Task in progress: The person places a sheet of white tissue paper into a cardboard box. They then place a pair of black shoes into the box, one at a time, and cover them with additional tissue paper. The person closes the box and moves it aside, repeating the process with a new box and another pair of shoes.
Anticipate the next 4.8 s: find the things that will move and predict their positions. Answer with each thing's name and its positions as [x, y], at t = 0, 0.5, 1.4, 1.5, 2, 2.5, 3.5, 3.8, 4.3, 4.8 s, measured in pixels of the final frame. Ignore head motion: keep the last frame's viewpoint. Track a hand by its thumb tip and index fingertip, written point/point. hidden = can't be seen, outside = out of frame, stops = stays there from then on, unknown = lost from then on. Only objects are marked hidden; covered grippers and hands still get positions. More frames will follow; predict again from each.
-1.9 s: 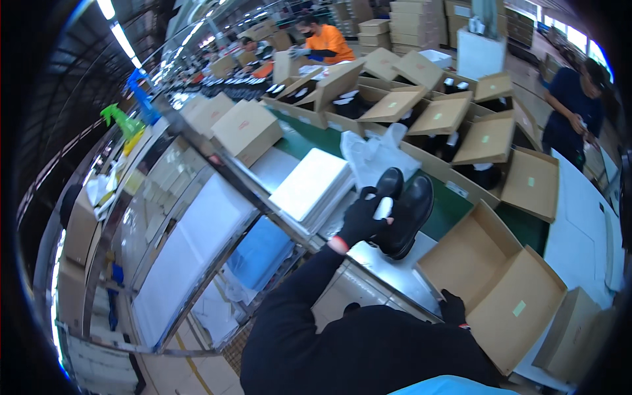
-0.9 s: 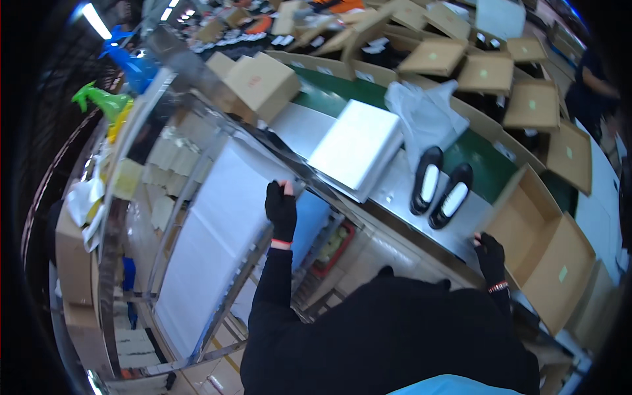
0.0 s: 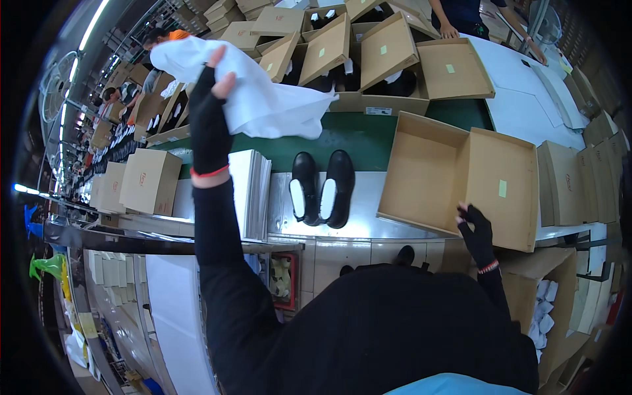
crumpled white tissue paper: [252, 94] [361, 179] [461, 129] [465, 125] [448, 124] [443, 150] [446, 81] [480, 98] [475, 144] [471, 174]
left hand: [228, 82]/[226, 54] [290, 152]/[215, 61] [350, 103]/[355, 96] [387, 117]/[390, 103] [446, 136]/[443, 125] [438, 200]/[424, 149] [317, 80]/[325, 65] [336, 113]/[345, 102] [330, 165]/[334, 152] [367, 162]/[358, 148]
right hand: [458, 221]/[462, 205] [432, 153]/[433, 127] [511, 120]/[514, 120] [513, 109]/[516, 112] [462, 137]/[454, 148] [444, 168]/[436, 162] [549, 115]/[550, 114] [573, 136]/[571, 128] [567, 213]/[569, 202] [568, 222]/[583, 206]

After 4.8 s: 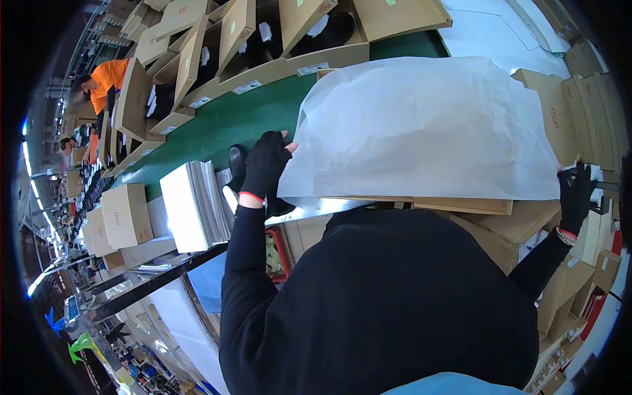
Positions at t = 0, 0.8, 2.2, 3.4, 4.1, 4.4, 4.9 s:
black ankle boot: [237, 173] [237, 173] [237, 173] [225, 218] [375, 128] [359, 121] [350, 114]
crumpled white tissue paper: [420, 130] [388, 140] [389, 141] [349, 144] [406, 140] [406, 140] [406, 129]
brown cardboard shoe box: [410, 201] [410, 201] [410, 201] [410, 201] [410, 201] [410, 201] [398, 139]
left hand: [291, 146]/[280, 132] [283, 114]/[274, 109] [323, 158]/[316, 138] [168, 213]/[173, 200] [330, 179]/[318, 152] [333, 178]/[327, 150] [293, 113]/[268, 100]
right hand: [557, 172]/[575, 156] [434, 152]/[437, 116] [374, 146]/[369, 106] [339, 140]/[330, 106] [383, 124]/[374, 128] [358, 127]/[358, 128] [382, 183]/[372, 168]

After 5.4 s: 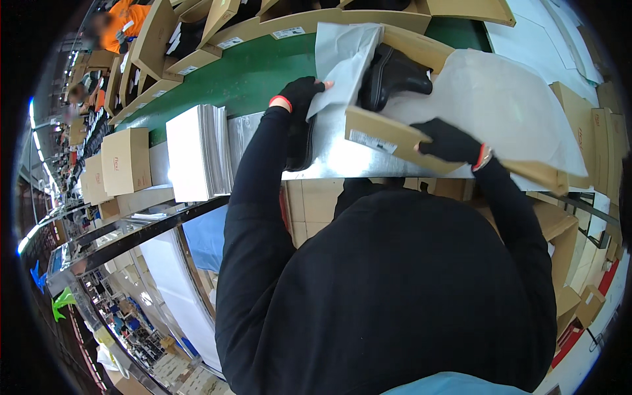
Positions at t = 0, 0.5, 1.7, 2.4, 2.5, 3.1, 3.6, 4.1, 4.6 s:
black ankle boot: [391, 77] [390, 91] hidden hidden hidden hidden hidden hidden hidden
black ankle boot: [299, 143] [299, 143] [299, 143] [299, 143] [299, 143] [299, 143] [299, 143] [326, 108] [424, 134]
crumpled white tissue paper: [449, 103] [448, 133] [443, 129] [442, 127] [434, 123] [472, 132] [472, 132] [473, 132] [475, 138]
brown cardboard shoe box: [434, 114] [427, 122] [435, 127] stops
white paper divider sheet: [188, 153] [188, 153] [188, 153] [193, 158] [183, 146] [394, 113] [403, 109] stops
left hand: [332, 83]/[322, 88] [331, 63]/[307, 43] [338, 141]/[338, 133] [179, 156]/[167, 165] [163, 155]/[153, 162] [374, 108]/[364, 83] [348, 103]/[335, 68] [313, 111]/[314, 88] [408, 136]/[404, 113]
right hand: [418, 149]/[408, 131] [395, 183]/[386, 167] [415, 117]/[416, 84] [413, 93]/[428, 86] [418, 91]/[431, 84] [466, 153]/[495, 136] [477, 170]/[509, 149] [529, 162]/[546, 161] [524, 167]/[535, 168]

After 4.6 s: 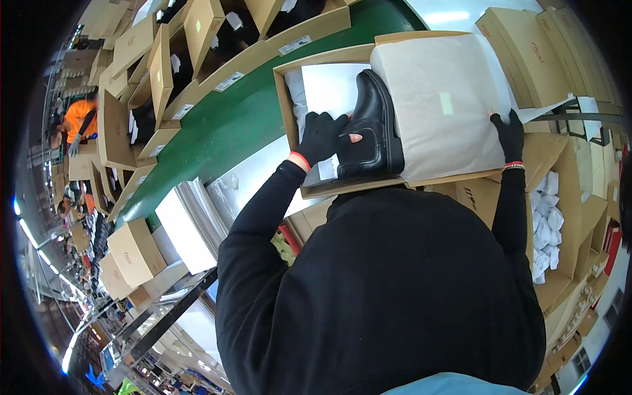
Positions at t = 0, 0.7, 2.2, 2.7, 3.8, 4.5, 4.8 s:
black ankle boot: [370, 133] [348, 71] hidden hidden hidden hidden hidden
crumpled white tissue paper: [430, 107] [354, 104] [341, 119] hidden hidden hidden hidden
brown cardboard shoe box: [387, 117] [387, 117] [405, 105] [374, 108] [540, 47] [533, 42] [533, 42]
brown cardboard shoe box: [316, 20] [316, 20] [316, 20] [316, 20] [316, 20] [316, 20] outside
left hand: [358, 140]/[347, 119] [291, 143]/[292, 112] [302, 164]/[314, 167] [260, 85]/[277, 84] [415, 100]/[404, 74] [347, 90]/[332, 71] [308, 28]/[305, 19]
right hand: [490, 112]/[502, 107] [332, 133]/[316, 95] [506, 96]/[516, 91] [387, 158]/[404, 134] [582, 114]/[572, 101] [553, 104]/[553, 102] [516, 136]/[519, 127]

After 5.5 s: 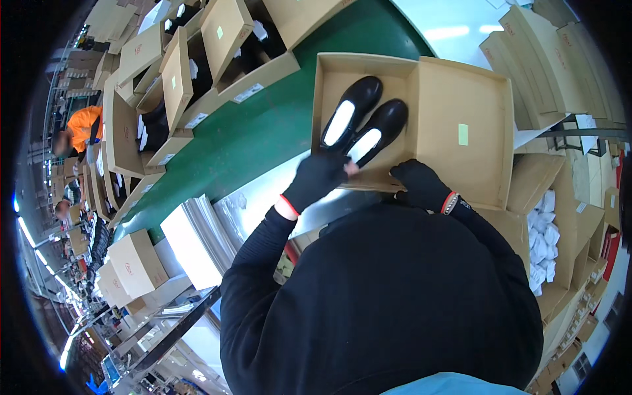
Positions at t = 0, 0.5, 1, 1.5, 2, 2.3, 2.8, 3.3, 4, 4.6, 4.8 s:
brown cardboard shoe box: [415, 128] [412, 138] [420, 132] [389, 117] [378, 119] [366, 120] [369, 126] [371, 125] [355, 102] stops
black ankle boot: [350, 113] [355, 117] [253, 127] [225, 223] [241, 216] stops
black ankle boot: [376, 134] [380, 137] [282, 142] [250, 215] [279, 194] stops
long white tissue paper: hidden hidden hidden hidden [239, 372] [239, 372] [232, 372] [228, 372] [227, 325] [336, 183] [359, 171]
left hand: [352, 173]/[350, 164] [369, 158]/[368, 132] [236, 175]/[219, 155] [241, 237]/[226, 233] [199, 327]/[207, 325] [204, 334]/[204, 335] [205, 352]/[204, 350] [199, 358]/[193, 358] [204, 290]/[193, 277] [232, 245]/[228, 211] [243, 234]/[249, 183]
right hand: [398, 193]/[394, 172] [383, 199]/[378, 188] [389, 180]/[387, 167] [387, 151]/[380, 140] [383, 177]/[364, 163] [374, 174]/[356, 159] [367, 177]/[351, 162] [370, 185]/[353, 174] [260, 222]/[271, 226] [517, 85]/[510, 78] [549, 117]/[543, 113]

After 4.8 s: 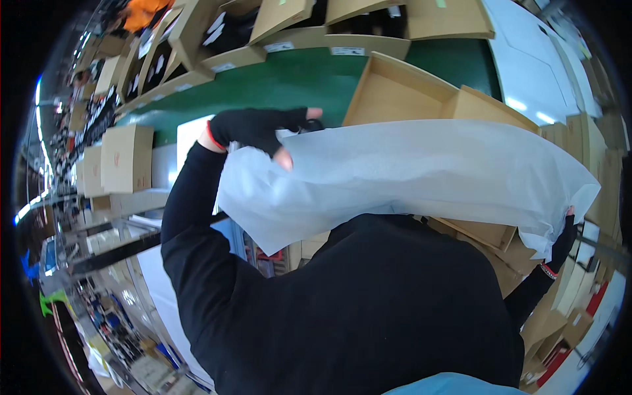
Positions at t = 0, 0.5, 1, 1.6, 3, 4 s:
brown cardboard shoe box: [439, 109] [439, 109] [439, 109] [447, 153] [456, 155] [456, 155]
long white tissue paper: [405, 170] [416, 136] [424, 141] [460, 171] [434, 148] [439, 157]
left hand: [288, 165]/[315, 122] [350, 54]/[350, 37] [346, 103]/[342, 86] [357, 126]/[350, 107] [377, 171]/[368, 146] [302, 167]/[293, 150]
right hand: [571, 210]/[567, 205] [555, 225]/[555, 228] [557, 213]/[554, 226] [568, 248]/[576, 236] [400, 87]/[401, 62] [420, 170]/[418, 140]

